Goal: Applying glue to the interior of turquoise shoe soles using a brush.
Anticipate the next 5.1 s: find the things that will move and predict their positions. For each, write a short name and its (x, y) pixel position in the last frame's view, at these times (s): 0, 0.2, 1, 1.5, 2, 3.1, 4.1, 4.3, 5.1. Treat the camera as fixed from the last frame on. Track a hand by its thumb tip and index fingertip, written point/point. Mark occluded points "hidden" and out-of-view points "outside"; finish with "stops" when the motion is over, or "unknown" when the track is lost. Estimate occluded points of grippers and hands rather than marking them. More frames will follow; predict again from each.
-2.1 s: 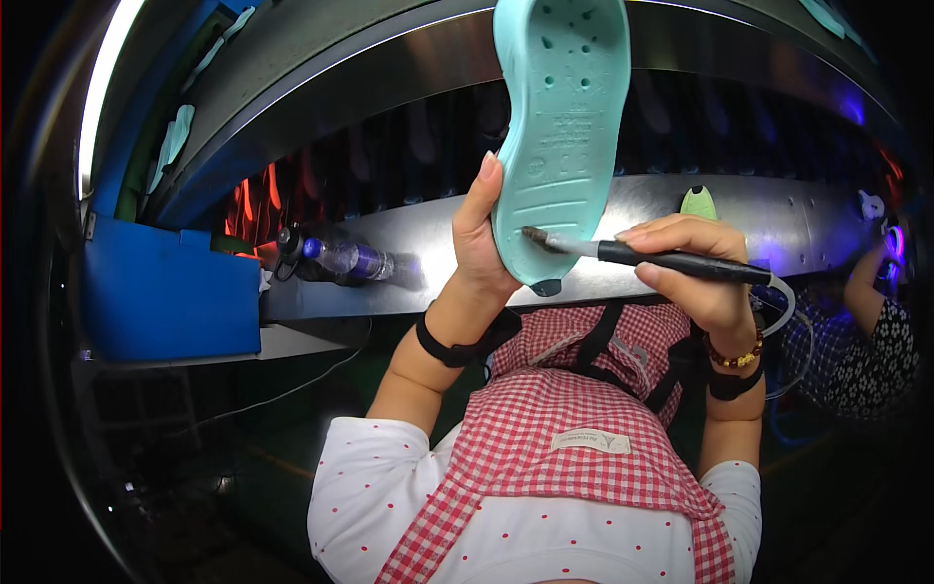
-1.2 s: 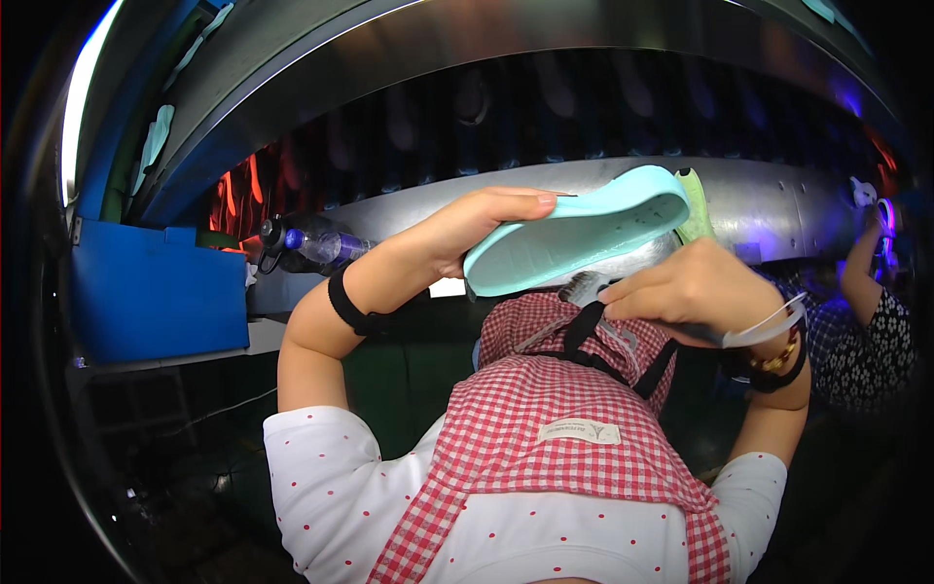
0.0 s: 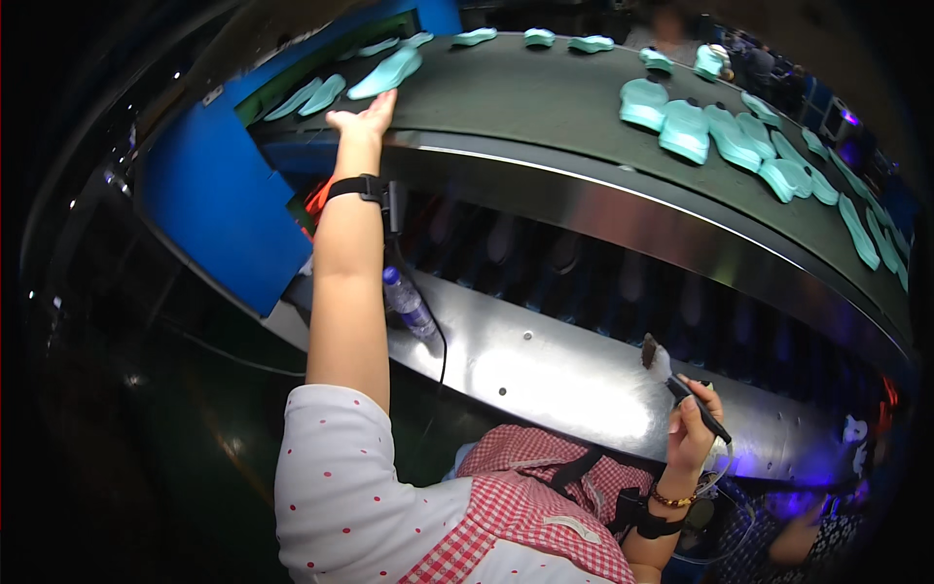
black-handled glue brush: (686, 391) (683, 404) (698, 419) (659, 385) (604, 446) (621, 433) (636, 456) (641, 442) (630, 404)
turquoise shoe sole: (644, 104) (644, 104) (585, 183) (604, 394) (574, 364) (575, 315) (613, 403) (606, 394) (585, 367)
left hand: (333, 110)/(374, 98) (448, 40)/(451, 49) (527, 232)/(544, 220) (572, 336)/(634, 369) (545, 314)/(601, 341) (506, 273)/(592, 275) (601, 375)/(607, 387) (592, 347)/(600, 374) (551, 310)/(615, 337)
right hand: (690, 400)/(694, 384) (681, 411)/(684, 395) (696, 426)/(703, 407) (654, 385)/(657, 372) (591, 448)/(592, 436) (612, 442)/(619, 424) (627, 468)/(622, 452) (635, 453)/(636, 438) (621, 405)/(628, 392)

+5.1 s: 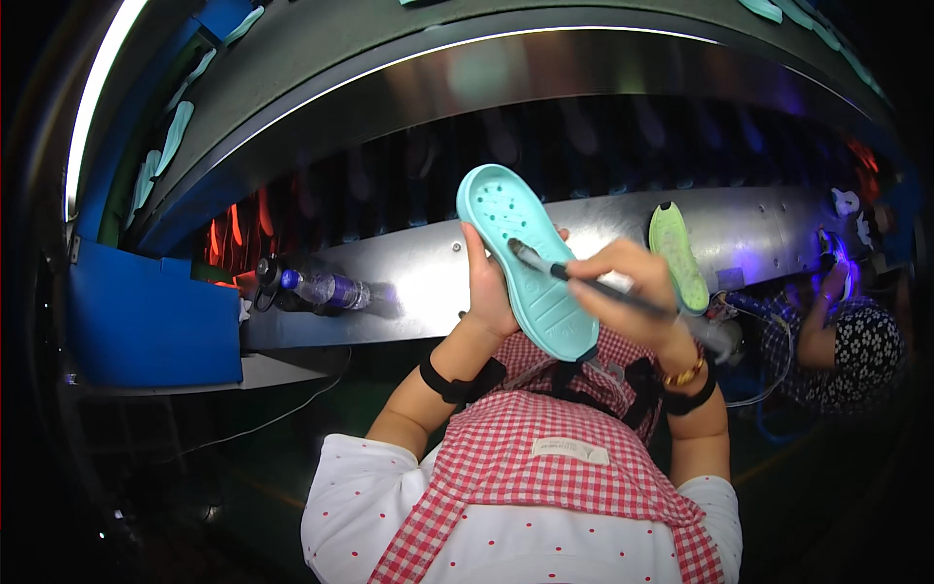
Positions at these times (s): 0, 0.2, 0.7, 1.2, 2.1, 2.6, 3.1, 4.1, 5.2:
black-handled glue brush: (591, 282) (608, 359) (609, 318) (623, 281) (617, 295) (622, 328) (656, 307) (662, 249) (660, 264)
turquoise shoe sole: (527, 263) (512, 249) (508, 232) (511, 195) (541, 158) (600, 247) (591, 259) (210, 91) (227, 95)
turquoise shoe sole: hidden hidden hidden hidden hidden hidden hidden outside (500, 247)
left hand: (458, 225)/(543, 213) (442, 217)/(528, 202) (412, 211)/(513, 176) (418, 179)/(515, 144) (463, 189)/(524, 164) (558, 216)/(591, 221) (557, 237)/(579, 240) (184, 174)/(212, 135) (490, 264)/(526, 237)
right hand: (583, 288)/(580, 271) (596, 367)/(591, 352) (600, 337)/(591, 313) (634, 287)/(625, 269) (612, 309)/(604, 290) (623, 342)/(612, 326) (659, 317)/(645, 302) (663, 255)/(659, 237) (663, 272)/(656, 251)

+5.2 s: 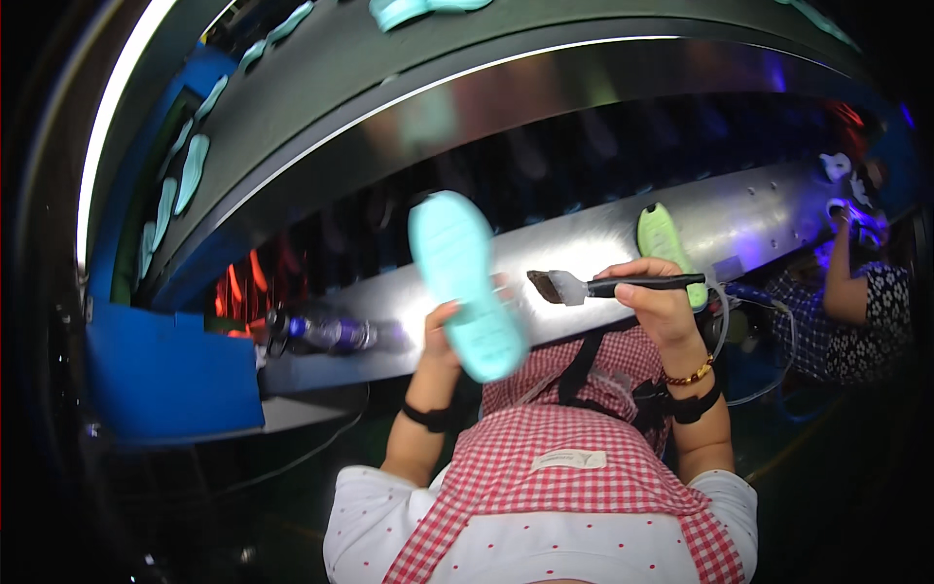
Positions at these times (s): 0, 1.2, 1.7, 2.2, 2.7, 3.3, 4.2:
black-handled glue brush: (616, 285) (581, 305) (599, 309) (575, 342) (603, 359) (627, 346) (666, 275)
turquoise shoe sole: (466, 286) (518, 284) (449, 258) (477, 225) (581, 294) (531, 301) (587, 248)
left hand: (454, 307)/(489, 273) (442, 259)/(515, 234) (360, 279)/(438, 210) (428, 279)/(494, 237) (521, 285)/(555, 287) (451, 278)/(504, 289) (532, 202)/(598, 206)
right hand: (619, 292)/(610, 272) (569, 324)/(561, 304) (595, 328)/(587, 308) (571, 352)/(559, 331) (607, 368)/(593, 354) (624, 361)/(613, 343) (651, 279)/(653, 263)

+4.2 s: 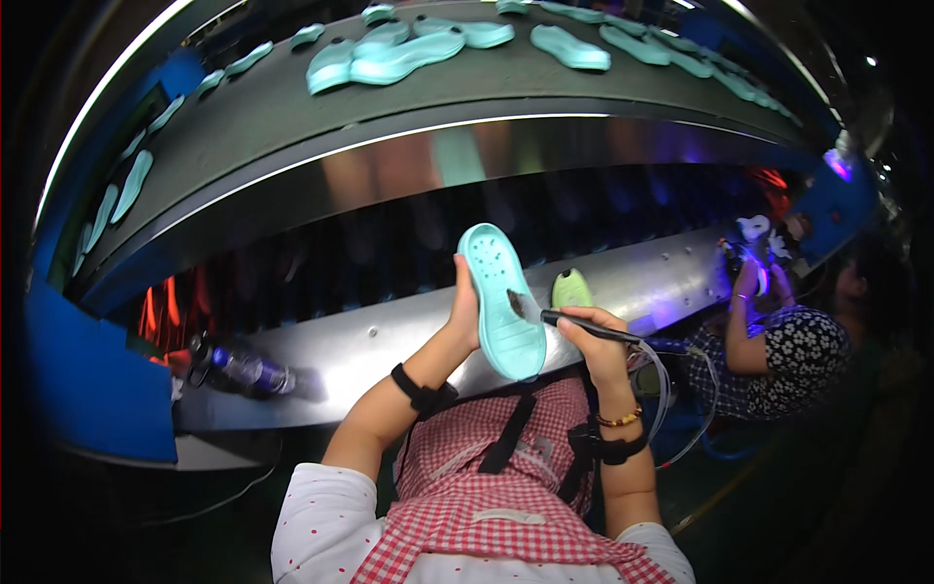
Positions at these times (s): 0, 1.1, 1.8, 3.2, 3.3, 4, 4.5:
black-handled glue brush: (576, 321) (547, 377) (548, 368) (580, 422) (579, 413) (592, 343) (615, 339)
turquoise shoe sole: (502, 302) (462, 326) (487, 291) (526, 374) (529, 374) (523, 348) (277, 215)
left hand: (453, 255)/(515, 262) (392, 308)/(469, 281) (424, 319)/(491, 293) (511, 351)/(525, 360) (510, 349)/(526, 360) (492, 342)/(520, 344) (209, 256)/(269, 218)
right hand: (563, 325)/(564, 311) (538, 392)/(533, 374) (553, 377)/(547, 359) (569, 425)/(556, 416) (572, 422)/(559, 412) (593, 348)/(588, 334) (620, 343)/(618, 327)

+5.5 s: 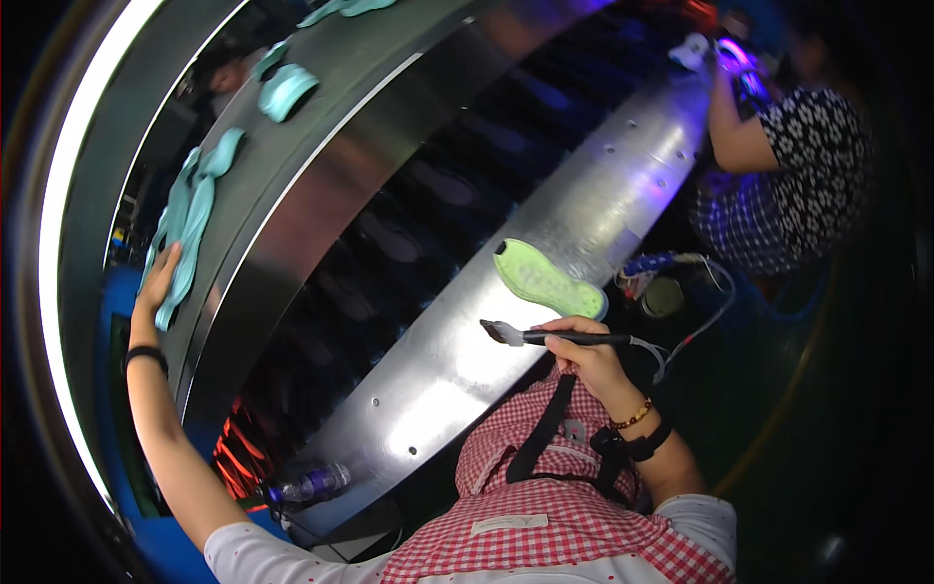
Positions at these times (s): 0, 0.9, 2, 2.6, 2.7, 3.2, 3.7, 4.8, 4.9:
black-handled glue brush: (555, 337) (589, 311) (591, 294) (556, 287) (541, 287) (461, 348) (411, 376) (433, 432) (452, 464)
turquoise shoe sole: hidden hidden hidden (174, 345) (187, 379) (405, 411) (442, 401) (354, 407) (345, 414)
left hand: (177, 246)/(174, 247) (176, 217)/(169, 238) (180, 202)/(168, 188) (178, 352)/(174, 357) (186, 427)/(179, 416) (363, 428)/(409, 384) (386, 404)/(417, 365) (306, 436)/(345, 372) (298, 442)/(325, 380)
right hand: (550, 342)/(544, 330) (587, 314)/(579, 306) (593, 295)/(589, 286) (556, 285)/(547, 273) (539, 296)/(533, 276) (462, 357)/(450, 338) (402, 389)/(394, 376) (439, 437)/(418, 424) (460, 471)/(435, 470)

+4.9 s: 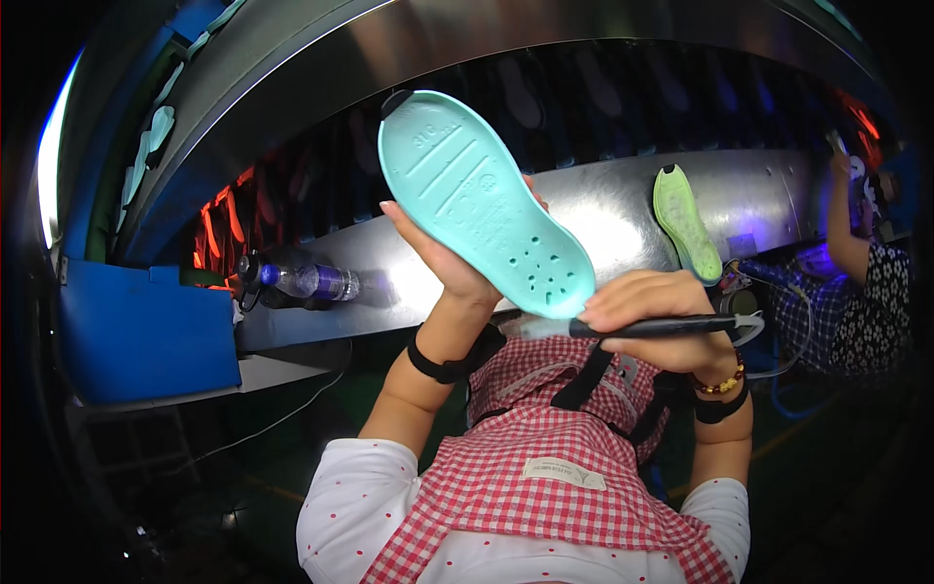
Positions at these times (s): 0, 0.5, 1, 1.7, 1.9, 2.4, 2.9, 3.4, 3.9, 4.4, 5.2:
black-handled glue brush: (620, 327) (624, 272) (639, 356) (649, 298) (655, 340) (605, 355) (620, 324) (630, 290) (602, 310) (619, 342) (657, 294)
turquoise shoe sole: (486, 204) (504, 172) (613, 245) (563, 259) (523, 253) (510, 251) (507, 241) (500, 195) (537, 170) (563, 167) (571, 248)
left hand: (383, 209)/(491, 151) (429, 206)/(524, 171) (552, 236)/(585, 242) (484, 233)/(533, 235) (421, 201)/(501, 215) (431, 212)/(521, 197) (414, 211)/(500, 175) (400, 163)/(487, 133) (462, 208)/(530, 171) (494, 186)/(544, 155) (544, 228)/(565, 220)
right hand: (613, 341)/(601, 324) (631, 283)/(622, 260) (624, 371)/(609, 353) (654, 313)/(646, 289) (650, 362)/(646, 338) (596, 361)/(588, 347) (610, 343)/(601, 321) (636, 306)/(626, 281) (587, 323)/(581, 299) (605, 363)/(594, 340) (650, 315)/(639, 294)

